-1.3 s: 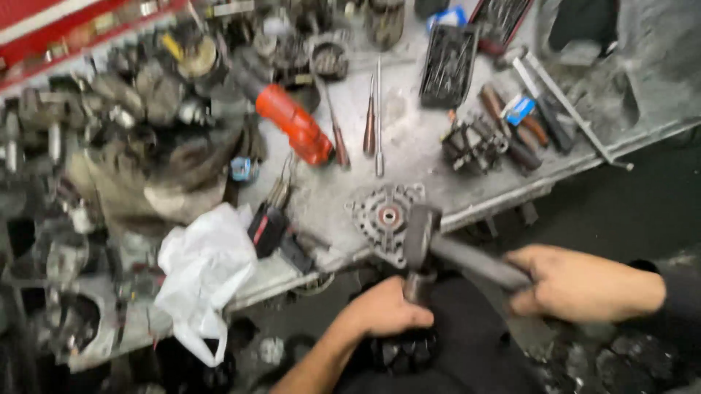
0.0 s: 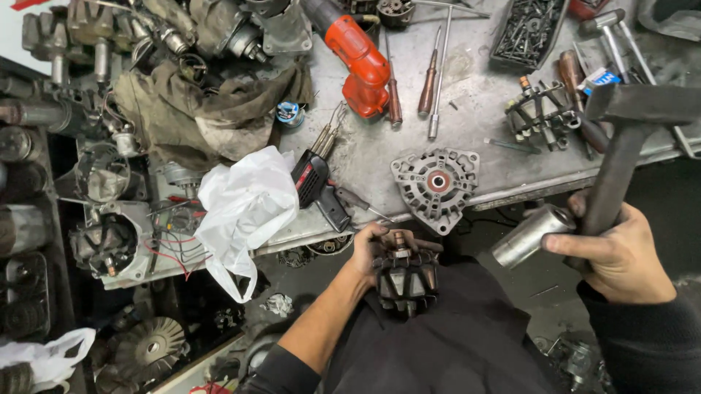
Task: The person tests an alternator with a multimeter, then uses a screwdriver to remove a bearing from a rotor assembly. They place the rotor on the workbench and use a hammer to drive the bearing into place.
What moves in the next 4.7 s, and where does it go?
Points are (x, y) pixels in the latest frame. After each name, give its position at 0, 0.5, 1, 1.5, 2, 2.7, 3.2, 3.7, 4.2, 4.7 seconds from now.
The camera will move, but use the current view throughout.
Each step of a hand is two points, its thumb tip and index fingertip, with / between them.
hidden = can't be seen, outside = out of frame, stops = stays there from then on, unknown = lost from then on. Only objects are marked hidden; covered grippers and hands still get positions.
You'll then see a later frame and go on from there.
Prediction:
steel hammer: (622, 159) (615, 172) (610, 61) (507, 34) (499, 64) (533, 60) (501, 45) (501, 26) stops
deep metal socket: (531, 235) (535, 249) (520, 146) (472, 106) (468, 135) (473, 123) stops
dark claw-pole alternator rotor: (406, 277) (403, 298) (396, 292) (363, 287) (332, 304) (351, 334) (342, 330) (384, 262) (460, 256) (432, 256)
left hand: (384, 226)/(413, 248) (375, 240)/(420, 250) (381, 251)/(397, 265) (332, 253)/(345, 261) (284, 266)/(313, 271) (312, 296)/(335, 296) (312, 307)/(323, 301) (340, 223)/(358, 218) (436, 227)/(454, 215) (418, 224)/(417, 213)
right hand: (547, 242)/(571, 213) (558, 254)/(567, 223) (560, 166)/(547, 153) (465, 113)/(495, 92) (474, 129)/(510, 119) (580, 88)/(545, 62) (512, 16)/outside (407, 307)/(413, 252) (438, 302)/(439, 252) (418, 296)/(416, 256)

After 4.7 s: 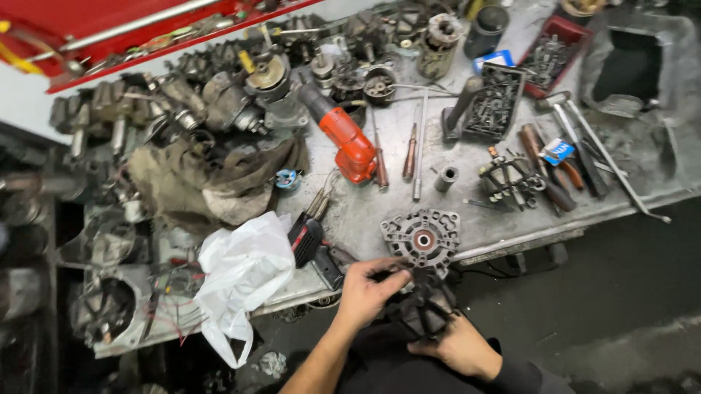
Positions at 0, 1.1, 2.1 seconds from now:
dark claw-pole alternator rotor: (423, 306) (403, 321) (423, 319)
left hand: (406, 275)/(406, 264) (388, 313)/(397, 301) (425, 292)/(408, 289)
right hand: (412, 348)/(409, 307) (415, 348)/(413, 328) (427, 344)/(430, 327)

